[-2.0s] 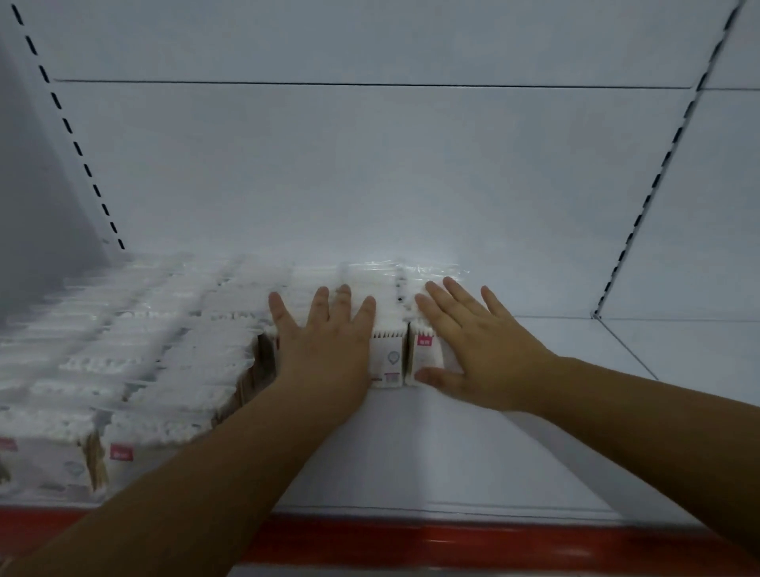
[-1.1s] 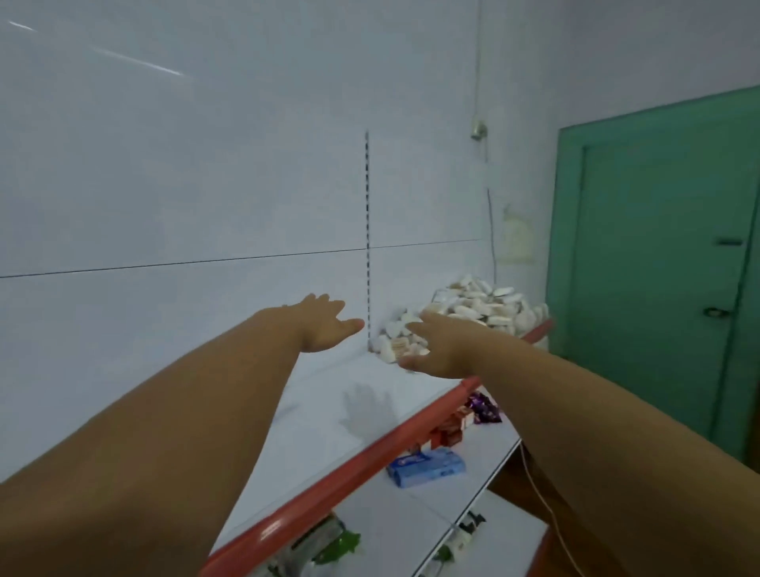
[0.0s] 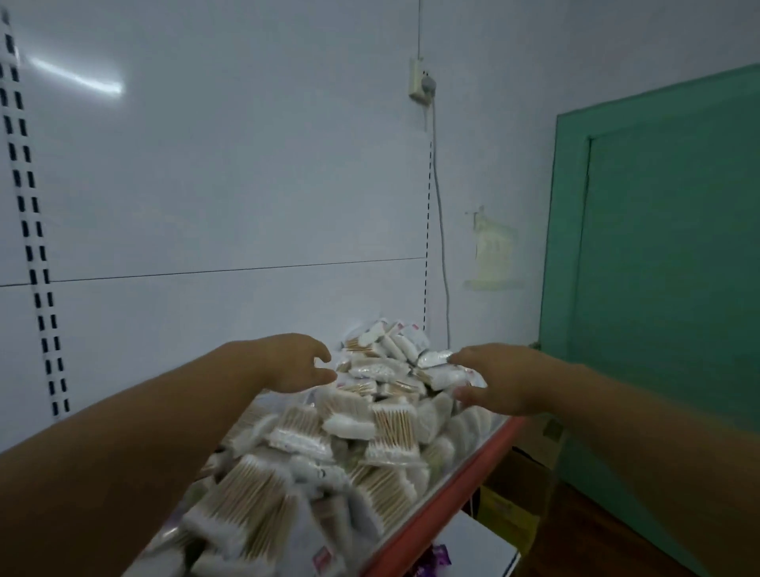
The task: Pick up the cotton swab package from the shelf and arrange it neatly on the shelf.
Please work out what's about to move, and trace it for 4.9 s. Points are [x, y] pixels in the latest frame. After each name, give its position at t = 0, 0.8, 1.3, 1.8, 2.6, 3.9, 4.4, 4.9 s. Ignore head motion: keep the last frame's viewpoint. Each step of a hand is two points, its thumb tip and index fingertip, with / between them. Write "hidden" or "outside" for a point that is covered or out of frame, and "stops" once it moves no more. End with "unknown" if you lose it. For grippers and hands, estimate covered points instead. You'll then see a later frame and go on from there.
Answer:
cotton swab pack with red logo: hidden [371, 333] [373, 337] [371, 322] [372, 305] hidden hidden hidden
cotton swab pack with red logo: hidden [411, 335] [411, 335] [410, 323] [389, 314] hidden hidden hidden
left hand: [340, 370]/[331, 353] [369, 329]/[349, 328] [372, 324]/[355, 340] [368, 334]/[364, 328] [388, 315]/[381, 307] unknown
right hand: [447, 388]/[443, 351] [410, 340]/[419, 338] [414, 344]/[422, 332] [413, 327]/[415, 319] [402, 294]/[388, 301] unknown

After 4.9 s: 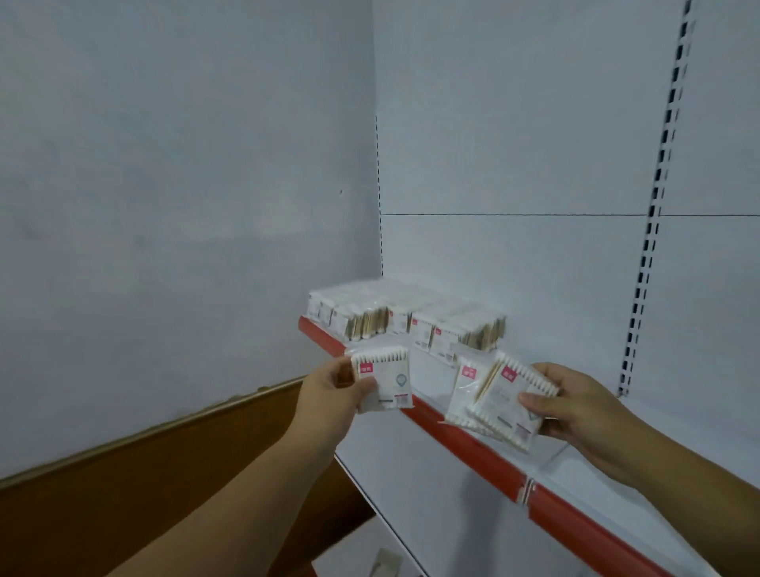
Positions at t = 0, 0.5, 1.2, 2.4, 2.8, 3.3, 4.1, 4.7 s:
cotton swab pack with red logo: [381, 379] [388, 328] [397, 324] [392, 323] stops
cotton swab pack with red logo: [467, 390] [410, 333] [406, 326] [418, 335] stops
cotton swab pack with red logo: [513, 401] [424, 349] [417, 340] [443, 348] stops
left hand: [372, 376]/[371, 361] [372, 320]/[372, 296] [391, 340]/[399, 330] [420, 344]/[425, 305] [421, 346]/[427, 307] [417, 341]/[421, 297] outside unknown
right hand: [517, 399]/[510, 387] [427, 353]/[431, 342] [422, 343]/[426, 328] [441, 344]/[461, 323] [430, 346]/[458, 309] [427, 349]/[455, 311] outside unknown

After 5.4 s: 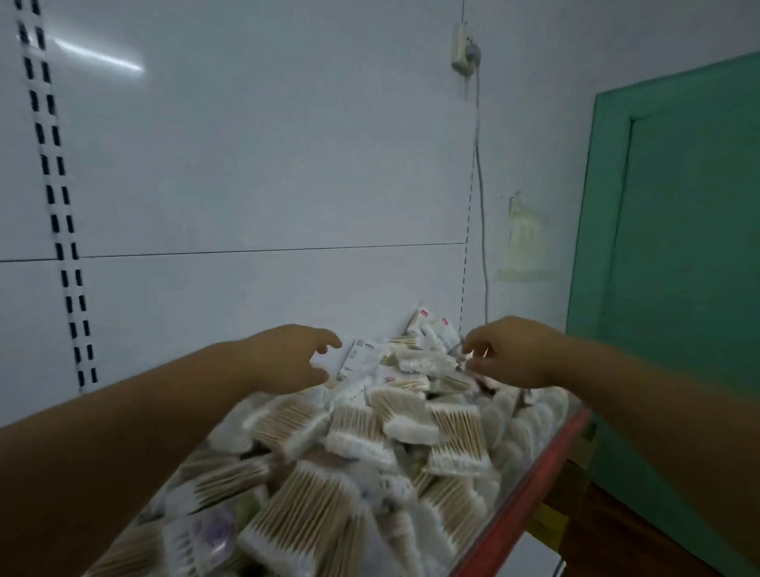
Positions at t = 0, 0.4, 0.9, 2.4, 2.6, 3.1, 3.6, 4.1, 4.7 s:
cotton swab pack with red logo: hidden [386, 350] [354, 302] hidden hidden hidden hidden hidden hidden
cotton swab pack with red logo: hidden [417, 361] [409, 308] hidden hidden hidden hidden hidden hidden
left hand: [331, 372]/[343, 339] [370, 366]/[386, 334] [333, 311]/[327, 295] unknown
right hand: [462, 360]/[459, 349] [427, 382]/[420, 355] [427, 291]/[422, 297] unknown

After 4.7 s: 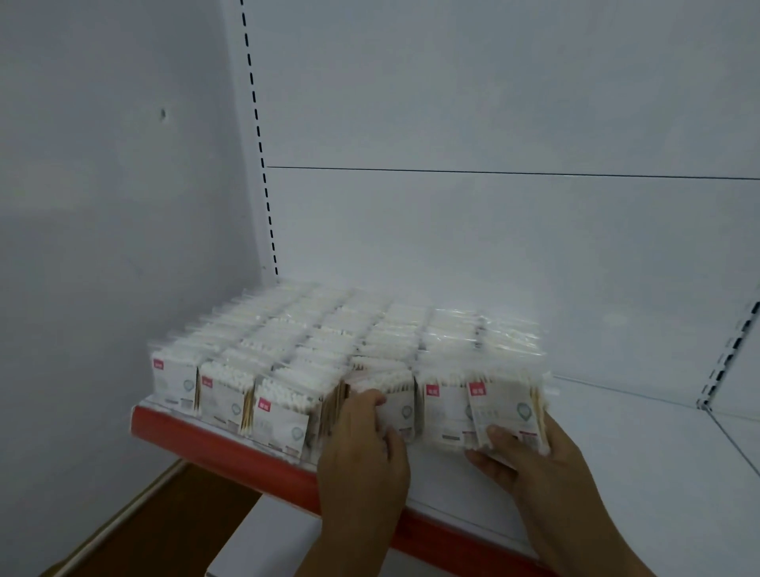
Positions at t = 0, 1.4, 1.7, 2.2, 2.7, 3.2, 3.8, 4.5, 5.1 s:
cotton swab pack with red logo: [387, 401] [378, 396] [372, 386] [386, 390] [375, 390] [375, 390] hidden hidden hidden
cotton swab pack with red logo: [446, 410] [460, 421] [453, 425] [453, 425] [453, 425] [453, 425] [453, 425] hidden hidden
cotton swab pack with red logo: [507, 413] [535, 440] [526, 437] [527, 433] [504, 431] [504, 431] [504, 431] hidden hidden
left hand: [402, 439]/[394, 401] [436, 424]/[443, 352] [427, 460]/[439, 390] [423, 417]/[414, 393] [462, 425]/[452, 336] [458, 422]/[442, 343] [536, 410]/[527, 319] unknown
right hand: [485, 430]/[489, 401] [503, 470]/[559, 391] [502, 466]/[577, 340] [501, 453]/[556, 325] [481, 438]/[500, 370] [476, 428]/[493, 349] [623, 407]/[615, 330] unknown

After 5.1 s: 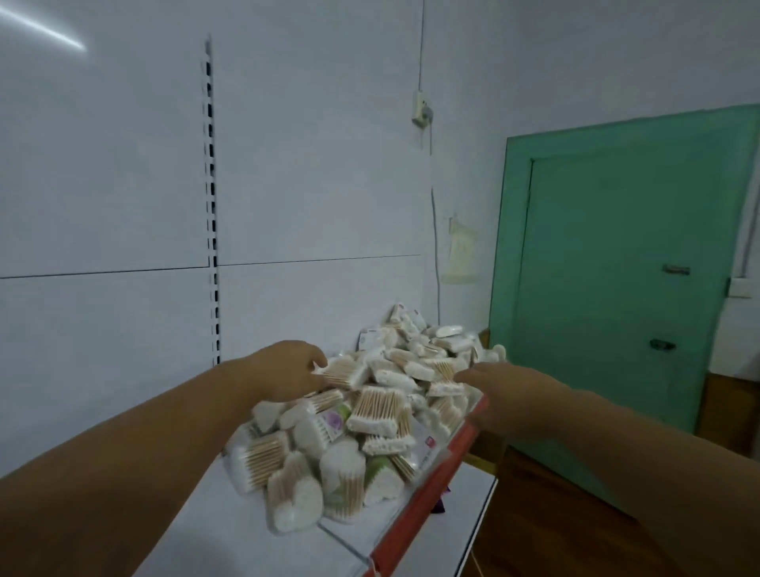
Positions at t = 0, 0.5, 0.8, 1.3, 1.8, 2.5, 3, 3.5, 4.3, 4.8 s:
cotton swab pack with red logo: [342, 372] [354, 371] [351, 340] [340, 337] [343, 332] [337, 337] [84, 525] hidden hidden hidden
cotton swab pack with red logo: hidden [410, 363] [407, 334] [363, 334] [354, 335] [353, 377] [169, 533] hidden hidden hidden
cotton swab pack with red logo: [378, 409] [378, 409] [378, 409] [378, 409] [370, 390] [356, 317] [226, 455] hidden hidden hidden
left hand: [330, 380]/[326, 362] [343, 391]/[358, 362] [344, 347]/[349, 341] [337, 322]/[337, 328] [364, 343]/[347, 332] [333, 351]/[325, 342] [92, 516]/[34, 507] unknown
right hand: [459, 410]/[447, 372] [413, 379]/[398, 351] [406, 339]/[399, 330] [364, 311]/[358, 308] [400, 388]/[374, 366] [395, 307]/[387, 303] [279, 418]/[259, 397] unknown

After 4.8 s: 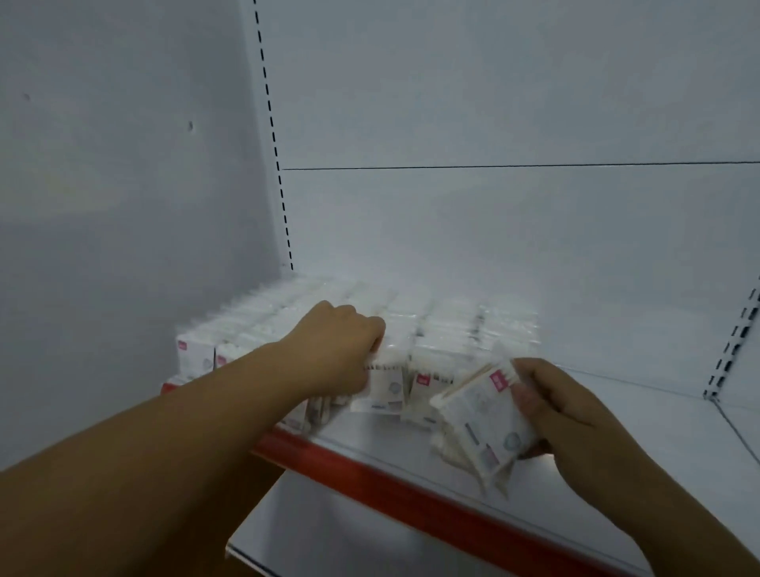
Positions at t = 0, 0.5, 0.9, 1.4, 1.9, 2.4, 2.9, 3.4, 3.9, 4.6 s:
cotton swab pack with red logo: [380, 383] [345, 389] [345, 389] [345, 389] [345, 389] [357, 389] [366, 390] [358, 392] hidden hidden
cotton swab pack with red logo: [465, 458] [449, 384] [451, 376] [450, 403] [451, 416] [435, 413] [418, 403] [418, 404] hidden hidden
cotton swab pack with red logo: [489, 419] [435, 368] [496, 358] [497, 416] [482, 412] [433, 391] [433, 391] [433, 391] hidden hidden
left hand: [361, 362]/[372, 344] [438, 384]/[453, 329] [428, 405]/[483, 326] [459, 414]/[445, 364] [450, 429]/[467, 345] [415, 438]/[439, 328] [374, 408]/[403, 315] [398, 405]/[419, 303] outside unknown
right hand: [513, 381]/[488, 387] [514, 356]/[482, 361] [580, 335]/[544, 338] [526, 389]/[517, 376] [479, 473]/[496, 386] [452, 433]/[501, 361] [405, 426]/[423, 338] [401, 403]/[426, 304] outside unknown

